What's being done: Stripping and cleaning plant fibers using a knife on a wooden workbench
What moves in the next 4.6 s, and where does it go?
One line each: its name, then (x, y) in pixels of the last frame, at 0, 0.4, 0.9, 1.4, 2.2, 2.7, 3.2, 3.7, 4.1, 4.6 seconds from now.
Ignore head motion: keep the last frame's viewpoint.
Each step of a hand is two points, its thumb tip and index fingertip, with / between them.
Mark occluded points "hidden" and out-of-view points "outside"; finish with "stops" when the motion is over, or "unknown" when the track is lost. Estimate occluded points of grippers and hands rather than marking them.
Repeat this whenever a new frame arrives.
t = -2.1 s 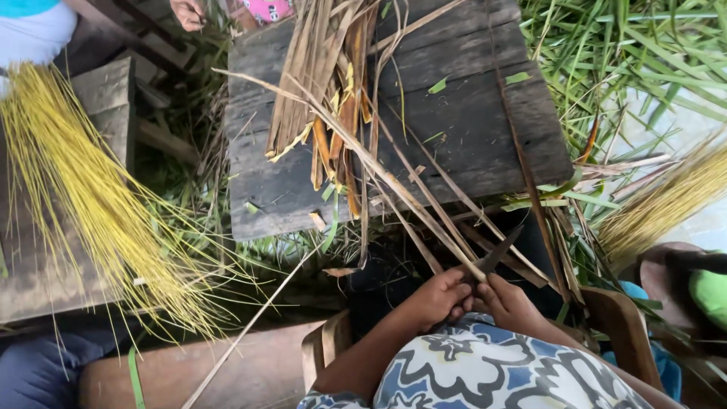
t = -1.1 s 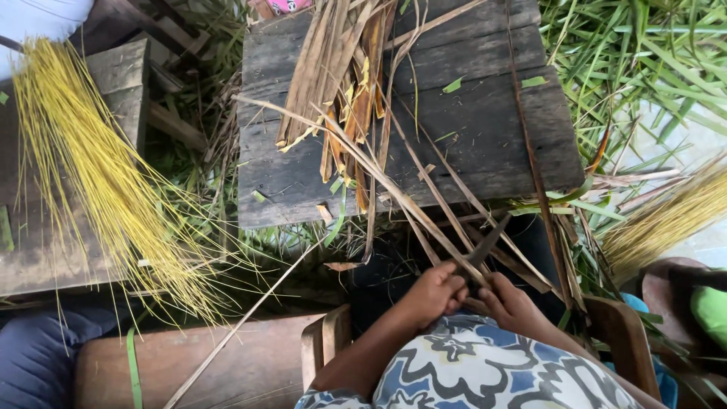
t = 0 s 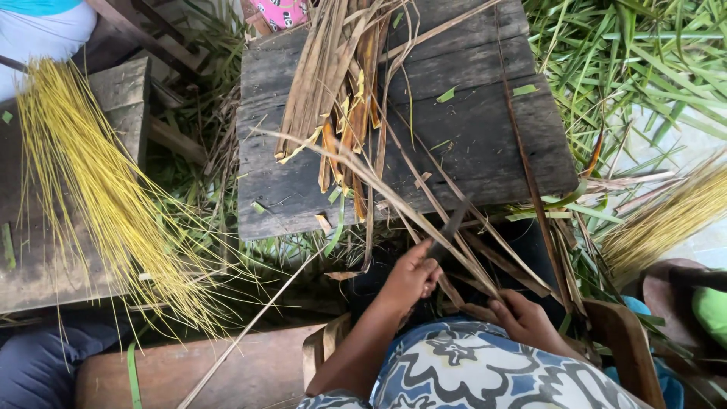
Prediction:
steel knife: (443, 239) (480, 267) (457, 252) (480, 261) (491, 260) (488, 259) (465, 249) (435, 231) (430, 233) (425, 236)
bunch of split tan palm leaf strips: (403, 207) (402, 187) (407, 203) (405, 201) (436, 196) (430, 198) (442, 204) (489, 199) (496, 232) (493, 226)
left hand: (434, 263)/(436, 236) (467, 291)/(479, 269) (445, 276)/(453, 252) (460, 283)/(470, 260) (475, 286)/(484, 259) (471, 287)/(479, 260) (455, 272)/(462, 245) (432, 251)/(434, 222) (431, 251)/(429, 223) (427, 254)/(425, 228)
right hand: (494, 306)/(493, 301) (485, 292)/(484, 282) (493, 301)/(488, 295) (496, 288)/(499, 297) (496, 274)/(492, 292) (494, 282)/(496, 303) (496, 271)/(493, 283) (503, 229)/(506, 221) (549, 157)/(535, 144) (580, 139)/(572, 135)

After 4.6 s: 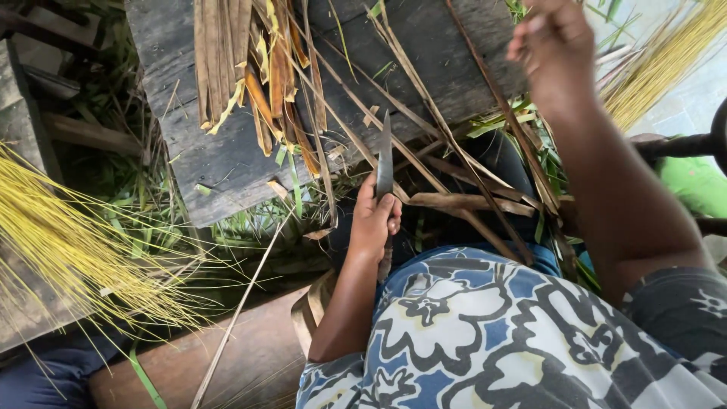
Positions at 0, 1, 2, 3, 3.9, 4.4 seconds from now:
steel knife: (385, 176) (364, 177) (311, 149) (271, 90) (388, 183) (445, 194)
bunch of split tan palm leaf strips: (454, 148) (471, 106) hidden hidden hidden hidden
orange-brown palm leaflet with yellow midrib: hidden hidden (280, 61) (280, 55) (365, 95) (277, 101)
long dark brown leaf strip: (494, 91) (486, 92) (572, 53) hidden hidden hidden
left hand: (390, 195)/(383, 167) (372, 197)/(359, 177) (324, 172)/(320, 164) (282, 112)/(279, 117) (401, 206)/(402, 210) (447, 218)/(454, 188)
right hand: (533, 21)/(522, 17) (488, 160)/(492, 147) (529, 88)/(541, 76) (546, 53)/(529, 41) (427, 194)/(433, 199) (511, 188)/(490, 192)

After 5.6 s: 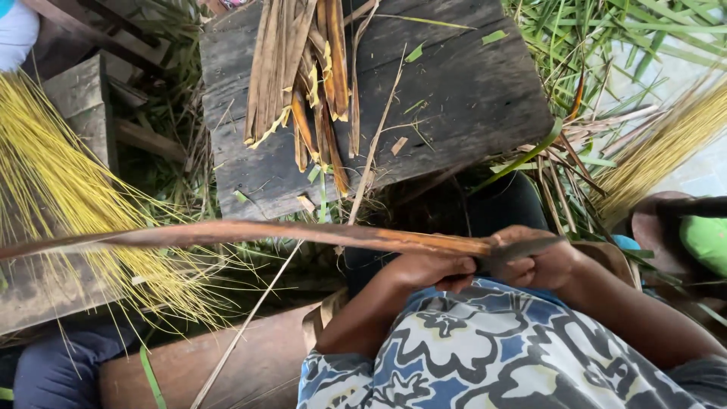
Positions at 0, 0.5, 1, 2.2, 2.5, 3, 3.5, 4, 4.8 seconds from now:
steel knife: (505, 252) (490, 233) (490, 244) (458, 214) (469, 221) (510, 266) (492, 200) (482, 172) (451, 210)
orange-brown palm leaflet with yellow midrib: (284, 232) (345, 149) (301, 180) (407, 209) (431, 198) (440, 207) (359, 110) (391, 135) (416, 89)
left hand: (471, 262)/(490, 252) (469, 248)/(482, 238) (466, 257)/(482, 239) (433, 202)/(473, 214) (432, 205)/(481, 202) (477, 250)/(497, 254) (475, 210)/(451, 246) (459, 188)/(453, 208) (428, 223)/(433, 221)
right hand: (496, 250)/(491, 255) (484, 243)/(495, 255) (493, 264)/(480, 256) (488, 227)/(482, 242) (492, 251)/(491, 264) (571, 175)/(560, 175) (537, 158)/(544, 153) (484, 212)/(480, 208) (498, 177)/(502, 178)

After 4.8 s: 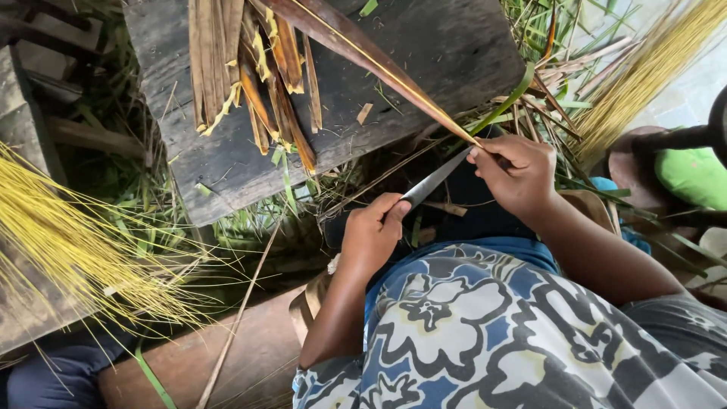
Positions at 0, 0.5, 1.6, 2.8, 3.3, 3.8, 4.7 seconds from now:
steel knife: (426, 187) (431, 191) (336, 240) (458, 204) (468, 217) (470, 217) (450, 178)
orange-brown palm leaflet with yellow midrib: (369, 59) (388, 58) (498, 56) (506, 67) (353, 132) (335, 119) (387, 116)
left hand: (404, 205)/(409, 202) (410, 210)/(414, 206) (287, 206)/(284, 217) (460, 232)/(446, 210) (448, 232)/(464, 199) (443, 233)/(459, 204) (434, 212)/(441, 175)
right hand: (472, 148)/(476, 149) (474, 157)/(476, 163) (557, 147)/(545, 150) (502, 144)/(502, 144) (476, 210)/(474, 206) stops

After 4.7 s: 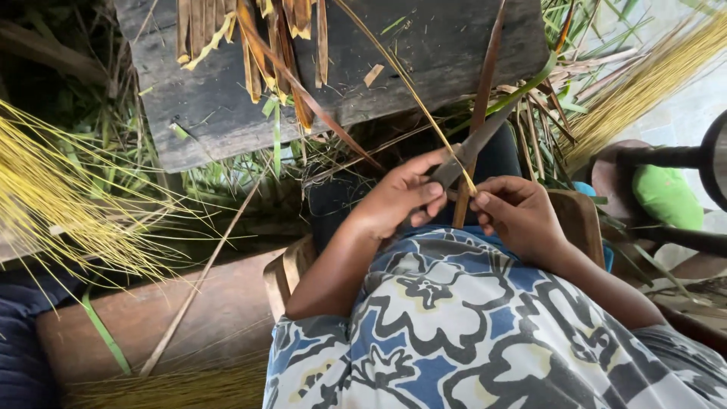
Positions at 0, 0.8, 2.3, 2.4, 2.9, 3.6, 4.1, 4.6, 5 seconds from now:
steel knife: (463, 156) (471, 166) (436, 112) (438, 113) (460, 121) (423, 95) (455, 119) (434, 106) (456, 118)
orange-brown palm leaflet with yellow midrib: (403, 77) (404, 80) (402, 68) (400, 66) (396, 52) (395, 73) (400, 65) (400, 57) (398, 56)
left hand: (441, 189)/(454, 151) (443, 193)/(456, 149) (425, 150)/(426, 106) (427, 151)/(429, 106) (442, 156)/(452, 118) (416, 132)/(414, 90) (439, 152)/(444, 114) (427, 140)/(429, 100) (434, 160)/(447, 109)
right hand: (478, 198)/(477, 193) (474, 193)/(471, 188) (482, 183)/(476, 175) (482, 184)/(476, 176) (469, 149)/(456, 148) (492, 177)/(479, 178) (475, 142)/(463, 142) (481, 163)/(470, 161) (485, 168)/(474, 163)

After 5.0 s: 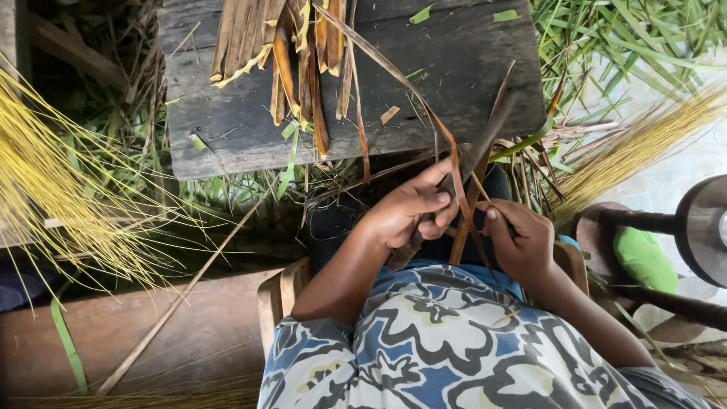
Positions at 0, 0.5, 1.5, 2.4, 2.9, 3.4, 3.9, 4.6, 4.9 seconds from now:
steel knife: (469, 161) (456, 162) (390, 109) (466, 179) (470, 182) (461, 183) (449, 160) (422, 126) (402, 115)
orange-brown palm leaflet with yellow midrib: (423, 102) (421, 113) (443, 160) (461, 114) (422, 139) (416, 123) (420, 116) (441, 164) (445, 171)
left hand: (446, 196)/(461, 153) (437, 193)/(451, 150) (390, 136)/(389, 99) (433, 201)/(450, 167) (443, 209)/(461, 185) (438, 210)/(454, 179) (432, 190)/(441, 153) (414, 164)/(411, 128) (401, 148)/(398, 111)
right hand: (491, 208)/(481, 203) (500, 218)/(495, 209) (522, 252)/(515, 240) (497, 179)/(494, 166) (465, 184)/(466, 185) (461, 187)/(462, 197) (468, 199)/(475, 212) (488, 225)/(482, 232) (504, 247)/(511, 259)

